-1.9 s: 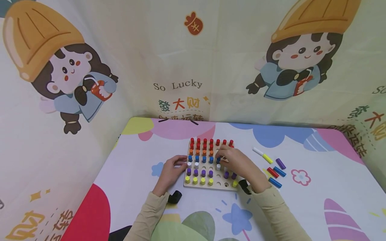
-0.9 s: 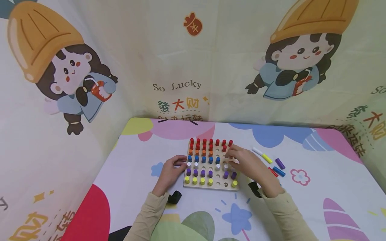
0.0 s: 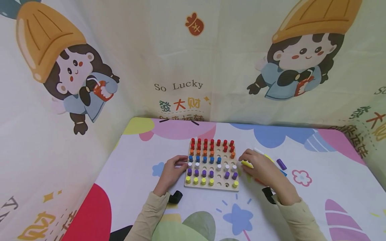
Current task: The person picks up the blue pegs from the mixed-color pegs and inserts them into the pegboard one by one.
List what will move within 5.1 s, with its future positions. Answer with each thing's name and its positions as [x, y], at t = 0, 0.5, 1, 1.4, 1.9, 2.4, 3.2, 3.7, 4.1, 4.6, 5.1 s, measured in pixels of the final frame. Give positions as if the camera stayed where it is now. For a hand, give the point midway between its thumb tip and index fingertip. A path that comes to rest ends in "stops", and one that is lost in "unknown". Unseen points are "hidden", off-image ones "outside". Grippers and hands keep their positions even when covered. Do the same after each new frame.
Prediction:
blue peg: [283, 173] [283, 173] [283, 173] [283, 173] [283, 173] [283, 173] [279, 168] [276, 166] [273, 164] [268, 161] [262, 159]
right hand: [242, 167] [250, 169] [260, 168] [267, 169] [272, 171] [276, 172] [277, 174] [274, 170] [270, 169] [264, 166] [259, 163]

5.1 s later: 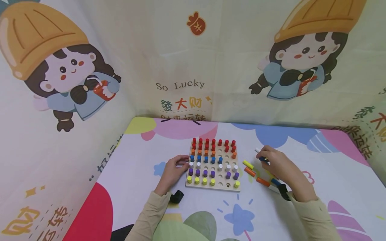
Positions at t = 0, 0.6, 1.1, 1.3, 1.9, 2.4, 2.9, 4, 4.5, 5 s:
blue peg: [264, 159] [255, 158] [250, 158] [247, 158] [241, 157] [236, 157] [231, 157] [228, 159] stops
right hand: [260, 163] [251, 163] [247, 163] [245, 163] [238, 163] [233, 162] [229, 163] stops

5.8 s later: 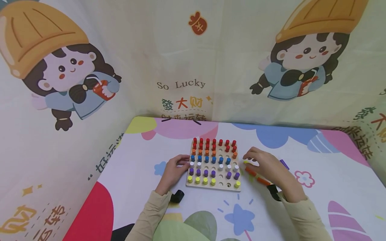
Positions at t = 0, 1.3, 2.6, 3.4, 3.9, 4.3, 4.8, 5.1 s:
blue peg: [279, 184] [279, 184] [275, 180] [270, 172] [265, 168] [260, 166] [253, 163] [248, 161]
right hand: [246, 166] [267, 176] [274, 186] [268, 178] [263, 173] [259, 172] [252, 168] [247, 166]

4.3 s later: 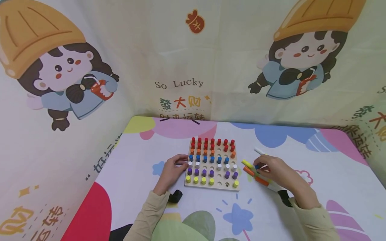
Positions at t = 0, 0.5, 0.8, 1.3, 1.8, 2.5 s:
blue peg: [259, 166] [252, 162] [247, 161] [240, 160] [236, 160] [234, 161]
right hand: [257, 172] [250, 167] [245, 166] [239, 164] [234, 164] [234, 165]

